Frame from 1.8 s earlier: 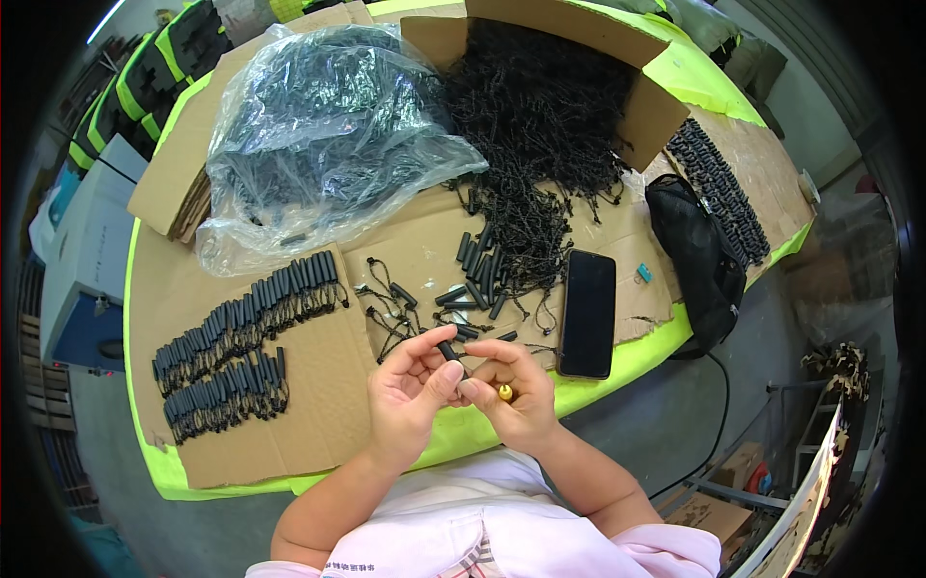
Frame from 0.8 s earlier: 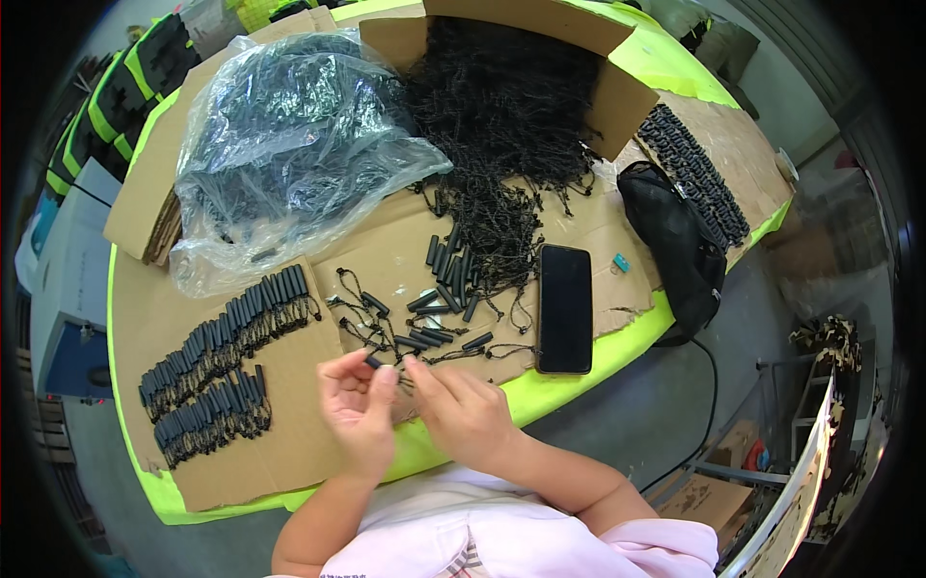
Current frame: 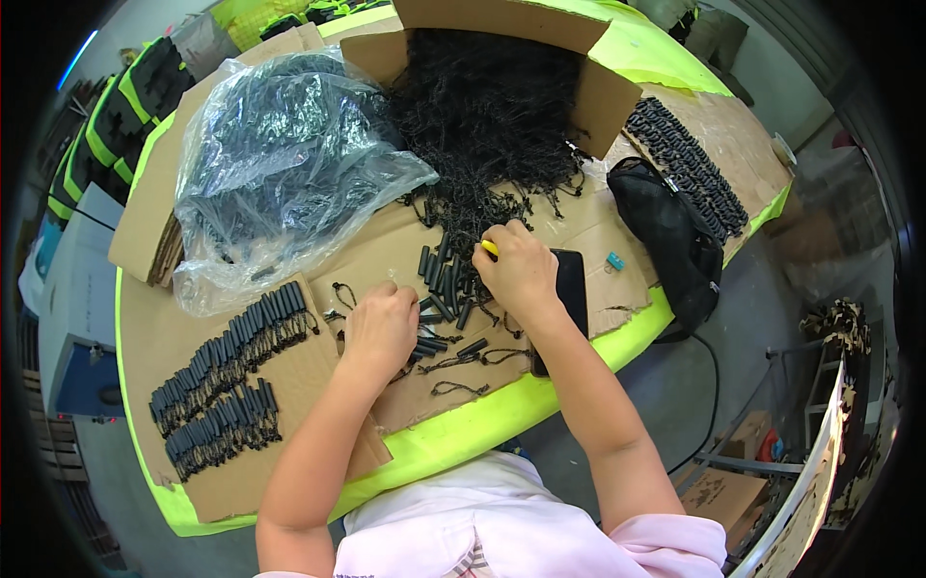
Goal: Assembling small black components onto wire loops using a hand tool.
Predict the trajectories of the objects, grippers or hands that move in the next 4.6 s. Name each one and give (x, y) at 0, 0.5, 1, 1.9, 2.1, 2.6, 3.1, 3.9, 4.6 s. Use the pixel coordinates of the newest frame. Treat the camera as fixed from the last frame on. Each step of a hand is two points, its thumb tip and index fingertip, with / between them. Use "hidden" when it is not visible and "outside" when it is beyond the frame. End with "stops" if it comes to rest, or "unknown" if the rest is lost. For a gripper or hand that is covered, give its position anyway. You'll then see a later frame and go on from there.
yellow-handled awl: (489, 247) (537, 219) (561, 328) (477, 424) (470, 434) (480, 401) (490, 360) (501, 305) (530, 336)
small black tube: hidden hidden (400, 349) (413, 382) (413, 383) (415, 377) (390, 367) hidden hidden
black cord loop: hidden (505, 213) (552, 335) (446, 388) (439, 393) (433, 396) (419, 390) hidden hidden
left hand: (412, 306)/(408, 301) (410, 306)/(414, 292) (404, 359)/(403, 334) (411, 387)/(393, 368) (409, 388)/(394, 364) (415, 383)/(405, 349) (397, 376)/(378, 354) (339, 356)/(331, 341) (419, 334)/(424, 312)
right hand: (479, 248)/(491, 244) (506, 216)/(509, 212) (540, 316)/(550, 317) (444, 394)/(451, 378) (441, 396)/(448, 389) (436, 405)/(441, 378) (450, 403)/(428, 372) (489, 301)/(501, 280) (521, 334)/(504, 322)

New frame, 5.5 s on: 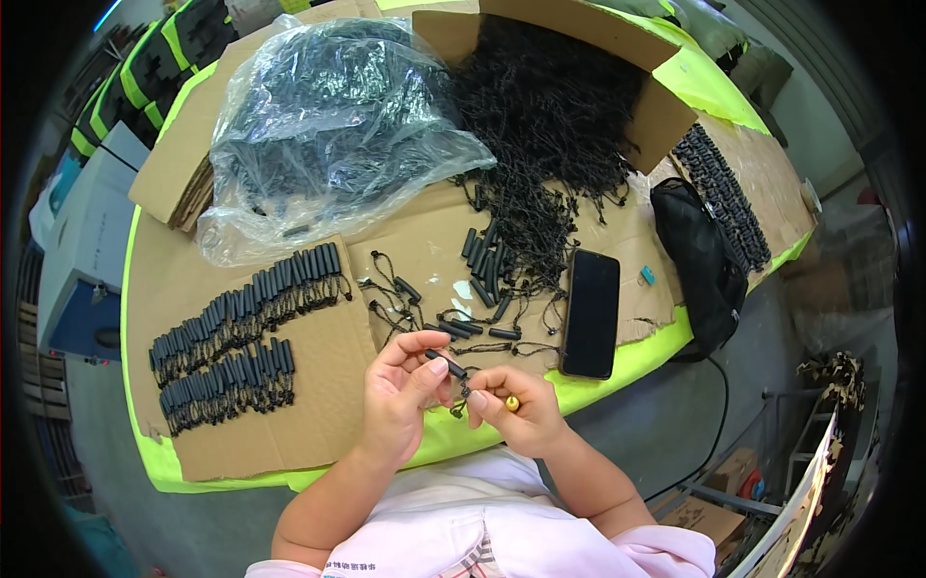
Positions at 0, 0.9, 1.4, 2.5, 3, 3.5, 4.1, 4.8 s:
yellow-handled awl: (512, 403) (484, 417) (490, 386) (471, 396) (508, 373) (544, 349) (503, 401) hidden
small black tube: (447, 364) (445, 365) (435, 355) (317, 338) hidden hidden hidden hidden
black cord loop: (462, 399) (462, 382) (452, 377) hidden hidden hidden hidden hidden
small black tube: hidden hidden hidden hidden hidden hidden (469, 368) (432, 350)
black cord loop: hidden hidden hidden hidden hidden (520, 341) (474, 401) (461, 375)
left hand: (441, 364)/(441, 336) (440, 361)/(439, 330) (441, 360)/(421, 337) (331, 343)/(322, 329) (453, 338)/(459, 326) (460, 324)/(481, 302) (468, 374)/(471, 345) (429, 352)/(425, 325)
right hand: (471, 398)/(467, 390) (458, 384)/(471, 376) (451, 383)/(454, 371) (468, 395)/(466, 362) (526, 331)/(514, 315) (512, 347)/(509, 340) (466, 416)/(470, 430) (466, 394)/(470, 352)

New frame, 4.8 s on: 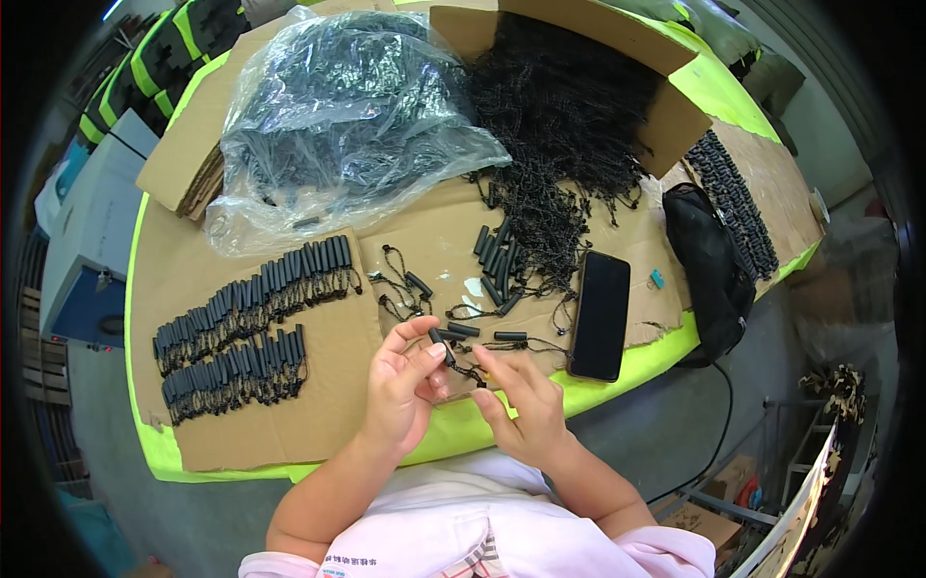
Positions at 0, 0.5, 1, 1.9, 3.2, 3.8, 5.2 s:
yellow-handled awl: hidden hidden hidden (523, 405) hidden hidden (473, 382)
small black tube: (441, 347) (438, 360) (294, 338) hidden hidden hidden hidden
small black tube: hidden hidden hidden (459, 346) (432, 344) (427, 350) hidden
black cord loop: hidden hidden hidden (481, 373) (454, 376) (455, 375) hidden
left hand: (438, 349)/(434, 322) (448, 371)/(426, 345) (293, 350)/(287, 331) (467, 356)/(464, 323) (426, 343)/(421, 318) (441, 361)/(417, 335) (287, 351)/(274, 328)
right hand: (473, 392)/(480, 349) (470, 390)/(464, 355) (489, 317)/(490, 307) (486, 388)/(492, 365) (476, 390)/(470, 358) (473, 389)/(466, 355) (469, 385)/(466, 348)

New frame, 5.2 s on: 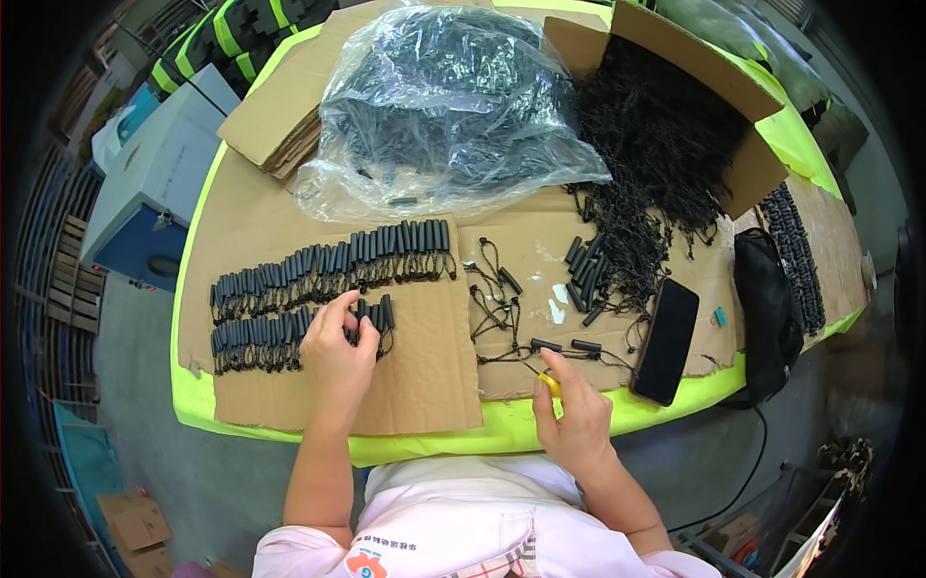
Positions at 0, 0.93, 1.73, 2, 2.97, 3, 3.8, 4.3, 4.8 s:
yellow-handled awl: (548, 383) (551, 383) (554, 385) (564, 391) (636, 333) (648, 327) (680, 319) (641, 378) (565, 415)
small black tube: (546, 345) (546, 345) (546, 345) (546, 345) hidden hidden hidden hidden (525, 372)
black cord loop: hidden hidden hidden hidden hidden hidden (654, 308) (626, 382) (545, 381)
left hand: (365, 322)/(356, 297) (393, 363)/(359, 283) (414, 352)/(408, 300) (432, 354)/(429, 307) (540, 347)/(548, 335) (540, 347)/(548, 336) (538, 347)/(547, 337) (545, 344)/(557, 328) (508, 362)/(511, 348)
right hand: (542, 385)/(550, 349) (542, 384)/(552, 349) (546, 389)/(557, 354) (553, 385)/(562, 358) (625, 325)/(631, 319) (636, 316)/(642, 310) (668, 315)/(663, 313) (641, 376)/(629, 365) (546, 389)/(550, 369)

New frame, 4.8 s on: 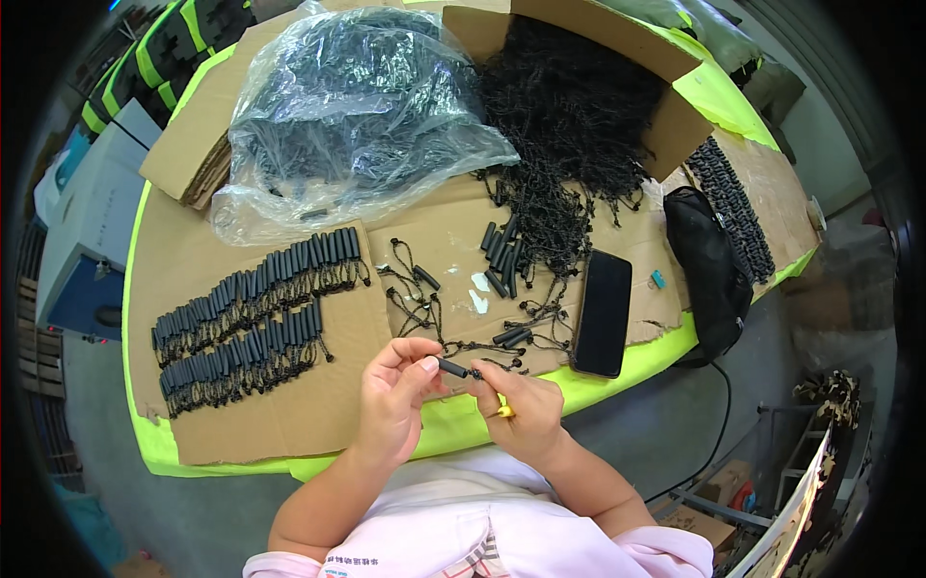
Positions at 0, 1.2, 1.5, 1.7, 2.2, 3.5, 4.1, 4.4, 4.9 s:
yellow-handled awl: (503, 406) (470, 393) (462, 390) (518, 367) (581, 323) (503, 409) (488, 384) (481, 371) (550, 365)
small black tube: (453, 368) (433, 348) (365, 321) (310, 309) hidden hidden hidden hidden hidden
black cord loop: (476, 374) (456, 372) hidden hidden hidden hidden hidden hidden hidden
small black tube: (508, 335) (508, 335) (508, 335) (508, 335) hidden (470, 355) (454, 340) (450, 343) hidden
black cord loop: hidden hidden hidden hidden (552, 300) (483, 376) (475, 372) (473, 362) hidden
left hand: (432, 361)/(434, 346) (439, 355)/(419, 337) (378, 325)/(367, 313) (316, 318)/(310, 301) (503, 342)/(501, 334) (475, 358)/(455, 328) (450, 338)/(443, 317) (462, 355)/(438, 330) (369, 308)/(364, 294)
right hand: (480, 382)/(478, 362) (476, 385)/(465, 353) (460, 391)/(464, 356) (506, 362)/(510, 343) (560, 314)/(565, 306) (490, 383)/(489, 370) (493, 381)/(490, 349) (485, 373)/(485, 342) (554, 371)/(562, 365)

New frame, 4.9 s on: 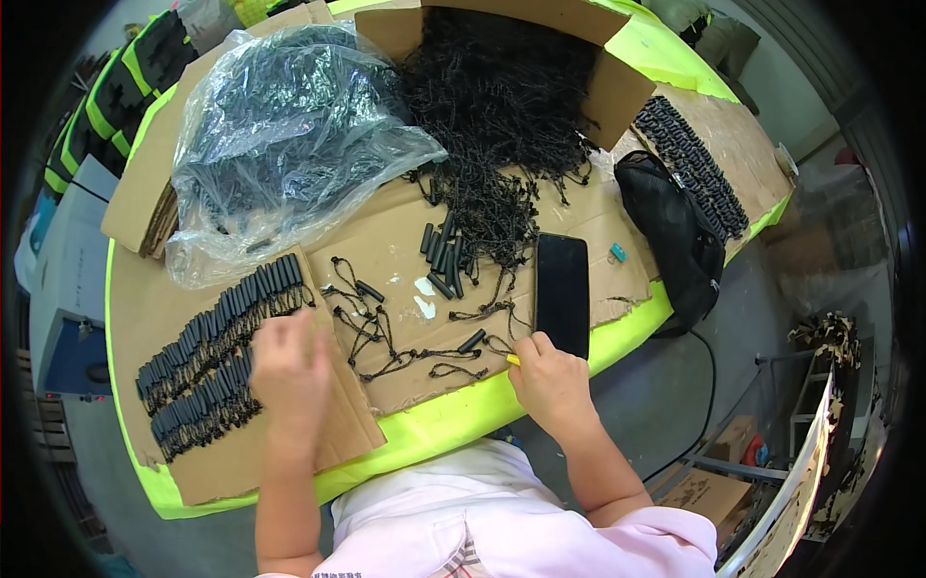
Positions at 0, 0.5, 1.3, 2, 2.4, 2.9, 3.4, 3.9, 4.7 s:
yellow-handled awl: (514, 360) (552, 340) (476, 415) (477, 392) (498, 355) (520, 315) (539, 329) (497, 399) (478, 408)
small black tube: (470, 341) (453, 352) (419, 372) (420, 370) (401, 355) (281, 340) hidden hidden hidden
black cord loop: (499, 345) (514, 336) (447, 380) (440, 382) (426, 380) hidden hidden hidden hidden
small black tube: (370, 290) (370, 290) (370, 290) (370, 290) (370, 290) (370, 290) (395, 310) (430, 336) (424, 366)
black cord loop: hidden hidden hidden hidden hidden hidden (514, 322) (462, 366) (448, 379)
left hand: (318, 332)/(311, 318) (470, 344)/(469, 330) (406, 367)/(399, 353) (420, 369)/(417, 338) (409, 360)/(389, 340) (297, 347)/(287, 335) (358, 297)/(373, 285) (442, 352)/(435, 312) (427, 370)/(409, 343)
right hand: (519, 365)/(526, 357) (536, 338)/(529, 332) (458, 384)/(461, 375) (444, 394)/(445, 367) (456, 390)/(444, 362) (513, 319)/(523, 312) (516, 320)/(519, 306) (460, 380)/(485, 350) (450, 387)/(460, 365)

